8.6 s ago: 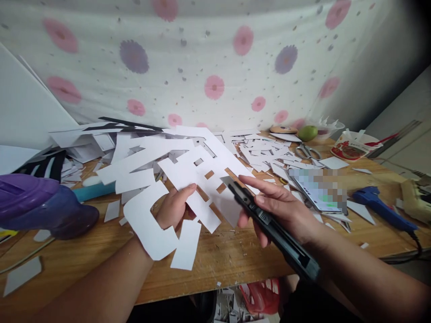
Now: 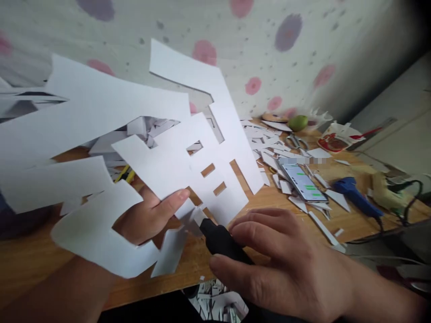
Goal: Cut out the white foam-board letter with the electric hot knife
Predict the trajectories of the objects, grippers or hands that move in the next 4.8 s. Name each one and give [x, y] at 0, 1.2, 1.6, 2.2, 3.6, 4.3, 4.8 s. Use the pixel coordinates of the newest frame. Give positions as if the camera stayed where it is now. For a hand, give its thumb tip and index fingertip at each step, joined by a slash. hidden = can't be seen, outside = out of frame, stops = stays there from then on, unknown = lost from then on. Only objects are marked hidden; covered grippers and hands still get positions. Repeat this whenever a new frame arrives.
white foam-board letter: hidden hidden hidden [81, 160] [202, 256] [196, 224] [200, 203]
black utility knife: [242, 266] [244, 273] [265, 265] [283, 257] [411, 309] [315, 301] outside
right hand: [235, 270]/[210, 264] [217, 244]/[208, 239] [212, 241]/[215, 224] [241, 243]/[246, 216] [350, 281]/[340, 244] [288, 281]/[293, 257] [371, 296]/[337, 238]

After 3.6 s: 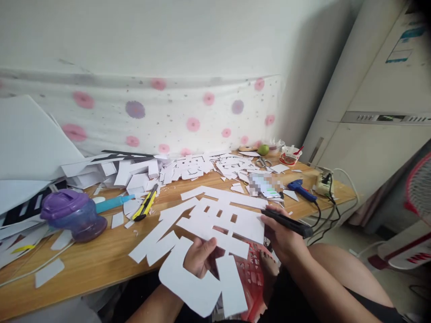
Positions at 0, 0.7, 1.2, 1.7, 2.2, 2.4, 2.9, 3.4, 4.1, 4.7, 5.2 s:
white foam-board letter: [201, 229] [196, 212] [199, 206] stops
black utility knife: [288, 223] [262, 242] [289, 221] [247, 185] [222, 193] [222, 196] [220, 199] [220, 201] [224, 202] [227, 202] [227, 201]
left hand: [218, 236]/[220, 234] [194, 288]/[196, 298] [199, 254]/[207, 231] [208, 234]/[206, 216] [201, 229]/[202, 216] [200, 233]/[202, 217] [200, 234]/[202, 216] [201, 233]/[201, 214] [199, 233]/[200, 214] [199, 226]/[200, 215] [198, 229]/[200, 215]
right hand: [260, 214]/[268, 208] [248, 235]/[252, 224] [260, 212]/[259, 201] [221, 193]/[224, 189] [205, 199]/[203, 193] [206, 201]/[202, 195] [204, 202]/[200, 196] [205, 203]/[200, 196] [207, 206]/[203, 199] [211, 206]/[206, 201] [212, 206]/[207, 201]

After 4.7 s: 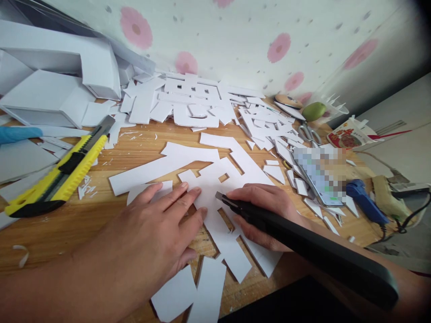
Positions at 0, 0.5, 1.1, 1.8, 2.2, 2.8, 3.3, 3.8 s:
black utility knife: [303, 242] [311, 247] [268, 212] [265, 227] [276, 234] [295, 252] [306, 258] [291, 178]
left hand: [200, 243]/[202, 216] [196, 244]/[203, 214] [199, 238]/[203, 212] [200, 234]/[204, 211] [197, 231]/[202, 211] [194, 232]/[201, 211] [197, 229]/[201, 212] [199, 231]/[201, 215]
right hand: [237, 216]/[228, 203] [242, 220]/[233, 206] [217, 201]/[210, 181] [216, 207]/[205, 189] [223, 213]/[213, 197] [231, 223]/[221, 208] [237, 230]/[223, 214] [253, 188]/[246, 170]

